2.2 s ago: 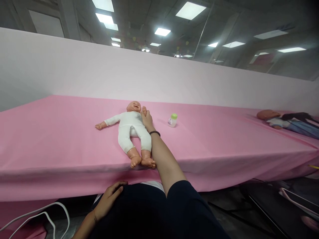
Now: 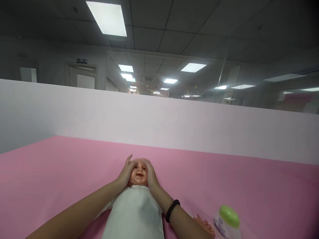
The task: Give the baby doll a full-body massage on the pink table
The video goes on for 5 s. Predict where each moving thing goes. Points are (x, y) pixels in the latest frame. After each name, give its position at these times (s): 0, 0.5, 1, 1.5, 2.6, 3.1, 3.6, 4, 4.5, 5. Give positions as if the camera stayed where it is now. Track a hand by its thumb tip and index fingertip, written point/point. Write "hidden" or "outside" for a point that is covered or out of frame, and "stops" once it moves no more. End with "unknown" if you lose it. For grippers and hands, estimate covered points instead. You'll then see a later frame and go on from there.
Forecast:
baby doll in white bodysuit: (135, 222) (135, 211) (134, 217) (134, 218) (134, 220) (133, 220) (134, 220) (133, 221) (133, 223) (132, 228)
left hand: (136, 159)/(133, 155) (140, 161)/(141, 158) (141, 166)/(139, 158) (139, 164)/(138, 158) stops

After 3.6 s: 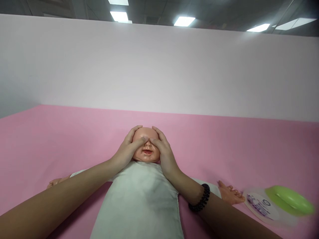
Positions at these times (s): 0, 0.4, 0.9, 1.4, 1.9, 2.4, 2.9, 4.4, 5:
baby doll in white bodysuit: (140, 200) (140, 201) (140, 203) (139, 209) stops
left hand: (146, 136)/(143, 126) (143, 136)/(143, 127) (145, 136)/(143, 126) (142, 136)/(143, 127) (143, 136)/(143, 126) (146, 135)/(143, 126) (146, 158)/(141, 126) (143, 160)/(140, 125) (142, 162)/(139, 125)
right hand: (152, 137)/(151, 126) (154, 138)/(151, 126) (152, 137)/(151, 126) (155, 139)/(152, 127) (154, 139)/(151, 126) (152, 138)/(151, 127) (146, 156)/(152, 124) (149, 159)/(150, 124) (147, 161)/(150, 124)

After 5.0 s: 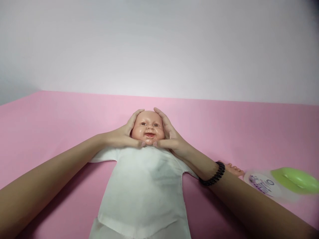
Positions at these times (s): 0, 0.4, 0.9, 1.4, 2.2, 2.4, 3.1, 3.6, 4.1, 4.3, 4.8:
baby doll in white bodysuit: (144, 185) (144, 185) (144, 185) (144, 185) (144, 184) (143, 184) (141, 197) (141, 196) (141, 184) (142, 193) (140, 193)
left hand: (146, 144)/(142, 109) (145, 147)/(142, 108) (147, 146)/(142, 108) (146, 144)/(142, 108) (148, 143)/(143, 109) (154, 143)/(142, 106) (152, 146)/(160, 119) (143, 137)/(138, 113) (114, 147)/(112, 147) (103, 147)/(100, 147) (99, 155)/(90, 150)
right hand: (152, 144)/(154, 107) (149, 145)/(155, 106) (151, 144)/(154, 107) (151, 143)/(154, 107) (154, 134)/(154, 108) (156, 126)/(159, 109) (147, 138)/(148, 112) (148, 134)/(161, 110) (173, 153)/(170, 147) (184, 154)/(184, 153) (197, 164)/(190, 144)

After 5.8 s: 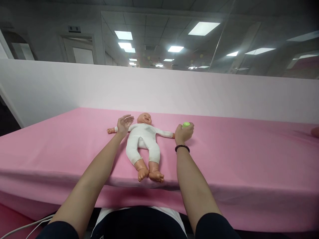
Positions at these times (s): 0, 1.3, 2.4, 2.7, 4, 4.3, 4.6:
small clear bottle with green cap: (186, 130) (150, 123) (160, 133) (162, 136) (161, 136) (165, 136) (175, 138)
left hand: (125, 117)/(131, 115) (148, 129)/(150, 122) (143, 117)/(152, 120) (149, 118)/(159, 124) (148, 122)/(160, 128) (148, 121)/(157, 129) (147, 121)/(156, 127)
right hand: (181, 127)/(188, 123) (153, 116)/(154, 114) (157, 130)/(155, 130) (159, 128)/(156, 130) (152, 122)/(156, 132) (161, 128)/(161, 130) (168, 130)/(169, 127)

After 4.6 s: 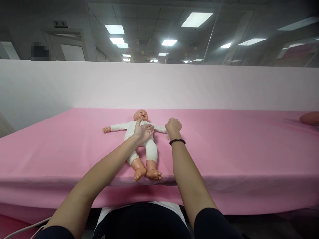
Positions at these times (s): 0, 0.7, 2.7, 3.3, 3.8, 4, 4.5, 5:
left hand: (143, 118)/(152, 123) (131, 113)/(144, 108) (135, 126)/(137, 127) (138, 127)/(139, 125) (137, 127)/(140, 127) (137, 128)/(141, 124) (134, 127)/(138, 126) (136, 127)/(138, 123)
right hand: (164, 125)/(166, 122) (137, 119)/(136, 108) (142, 125)/(143, 126) (138, 126)/(140, 122) (140, 126)/(137, 126) (139, 126)/(137, 122) (144, 126)/(142, 128) (141, 126)/(141, 123)

